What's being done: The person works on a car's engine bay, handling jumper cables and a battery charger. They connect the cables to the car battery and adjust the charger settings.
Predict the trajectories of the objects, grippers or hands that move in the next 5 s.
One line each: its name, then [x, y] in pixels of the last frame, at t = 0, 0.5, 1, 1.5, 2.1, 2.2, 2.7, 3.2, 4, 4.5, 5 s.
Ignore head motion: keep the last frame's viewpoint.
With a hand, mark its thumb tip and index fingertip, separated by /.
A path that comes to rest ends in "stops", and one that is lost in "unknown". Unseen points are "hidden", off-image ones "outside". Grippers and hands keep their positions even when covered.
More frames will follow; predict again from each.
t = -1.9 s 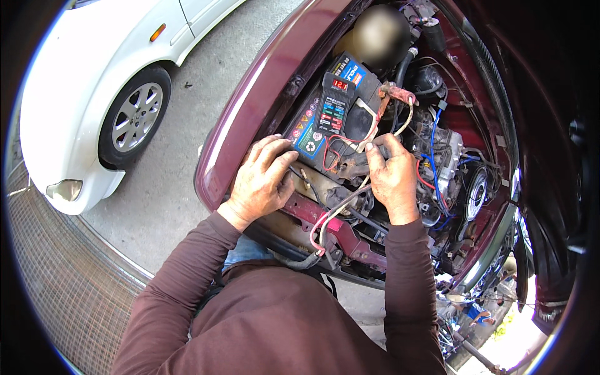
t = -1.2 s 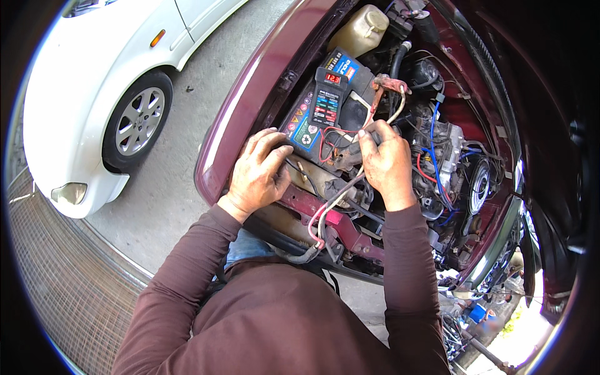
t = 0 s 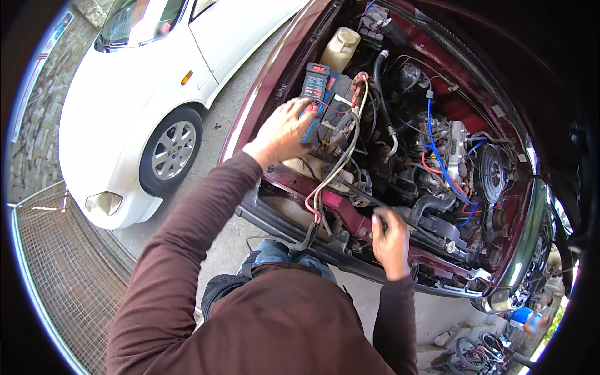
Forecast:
black wiring harness with connector: [341, 134] [342, 140] [346, 146] [341, 146] [350, 142] [349, 148] [347, 141] [348, 148] [344, 153] [341, 148] [336, 145]
left hand: [310, 145]/[314, 114] [321, 159]/[325, 143] [322, 161]/[336, 140] [316, 162]/[331, 145] [324, 163]/[335, 145] [323, 167]/[333, 149] [321, 162]/[333, 142] [322, 166]/[330, 147] [314, 162]/[324, 152] [306, 168]/[320, 147] [310, 164]/[327, 144]
right hand: [376, 217]/[379, 211] [337, 160]/[338, 155] [336, 168]/[339, 161] [329, 167]/[335, 160] [335, 166]/[341, 156] [335, 172]/[341, 164] [337, 164]/[341, 153] [340, 173]/[342, 165] [338, 174]/[339, 168] [337, 173]/[349, 154] [331, 166]/[341, 176]

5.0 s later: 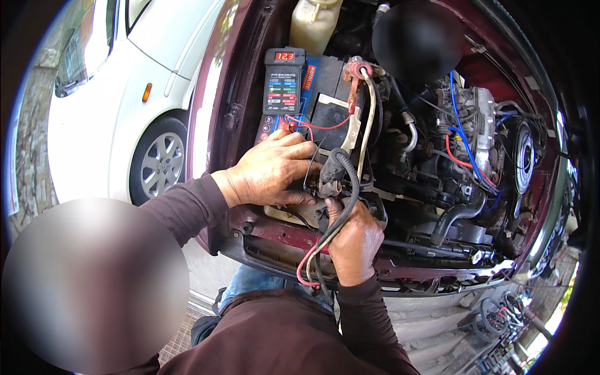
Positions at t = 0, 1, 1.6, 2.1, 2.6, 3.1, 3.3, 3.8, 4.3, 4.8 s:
black wiring harness with connector: [334, 174] [323, 191] [324, 157] hidden hidden hidden hidden hidden hidden hidden
left hand: [302, 200]/[321, 169] [295, 210]/[306, 181] [301, 185]/[306, 148] [325, 310]/[330, 307] [458, 300]/[465, 296] [487, 287]/[491, 285] [481, 286]/[484, 284] [440, 288]/[440, 286] [433, 252]/[404, 262] [434, 249]/[412, 264]
right hand: [331, 199]/[345, 209] [327, 214]/[342, 221] [384, 215]/[394, 224] [405, 331]/[405, 331] [424, 327]/[422, 327] [437, 322]/[435, 323] [462, 302]/[461, 301] [501, 279]/[501, 279] [533, 229]/[533, 228] [538, 214]/[536, 213]

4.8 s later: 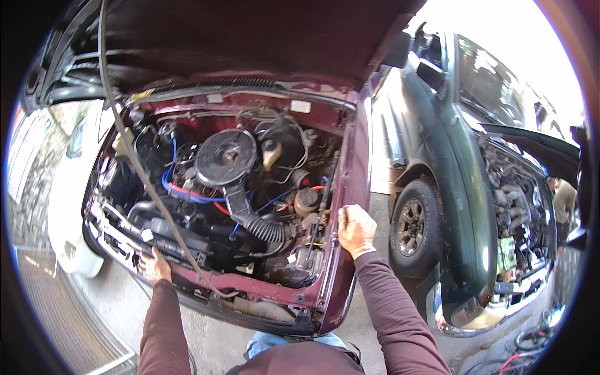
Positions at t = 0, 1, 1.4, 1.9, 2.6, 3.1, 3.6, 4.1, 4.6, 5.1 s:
right hand: [341, 210]/[345, 212] [352, 208]/[354, 208] [352, 208]/[354, 207] [353, 208]/[354, 208] [356, 207]/[359, 206] [360, 203]/[364, 202] [359, 204]/[363, 203] [353, 207]/[356, 206] unknown

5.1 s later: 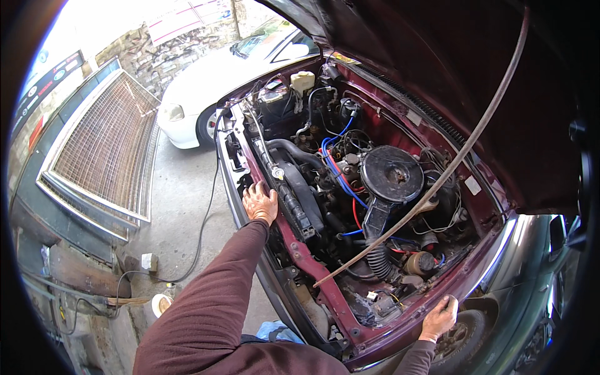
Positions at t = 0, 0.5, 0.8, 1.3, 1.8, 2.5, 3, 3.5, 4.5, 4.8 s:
right hand: [448, 297]/[448, 298] [448, 297]/[448, 298] [448, 297]/[448, 297] [448, 297]/[448, 298] [448, 296]/[448, 297] [429, 331]/[431, 325] outside outside outside outside

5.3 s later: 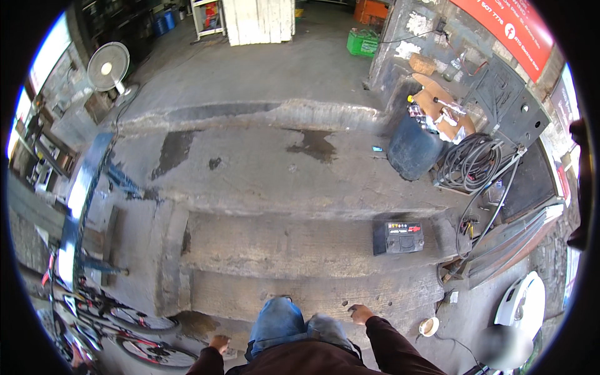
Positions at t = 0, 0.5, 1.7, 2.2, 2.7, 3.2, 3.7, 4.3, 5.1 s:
left hand: [231, 338]/[230, 338] [266, 207]/[261, 208] [223, 34]/[221, 37] [278, 3]/[278, 5] [325, 4]/[323, 9] [358, 7]/[354, 10] [354, 5]/[350, 7] outside/[344, 1] outside
right hand: [350, 315]/[346, 312] [361, 273]/[363, 273] [357, 8]/[361, 15] [364, 36]/[367, 43] [365, 18]/[365, 23] outside unknown

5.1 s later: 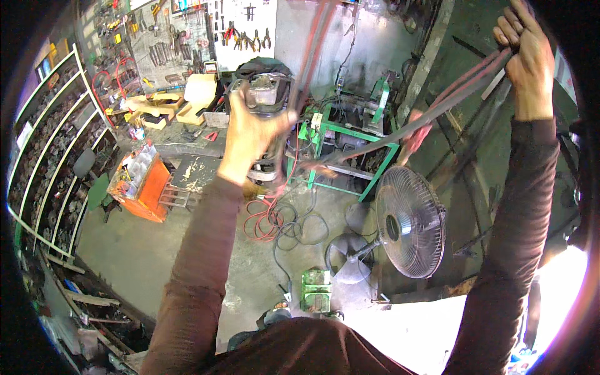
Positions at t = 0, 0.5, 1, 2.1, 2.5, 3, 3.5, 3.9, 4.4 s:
red and black jumper cables: [441, 105] [253, 185] [245, 210] [161, 257] [161, 256] [257, 287] [374, 317] [450, 302] [502, 269]
green car battery: [316, 291] hidden hidden [314, 291] [318, 286] [323, 335] outside outside outside
left hand: [292, 121]/[249, 90] [262, 171]/[270, 154] [272, 236]/[267, 214] [174, 254]/[174, 261] [171, 261]/[172, 265] [261, 281]/[250, 285] [386, 316]/[376, 319] [459, 310]/[451, 313] [510, 270]/[505, 276]

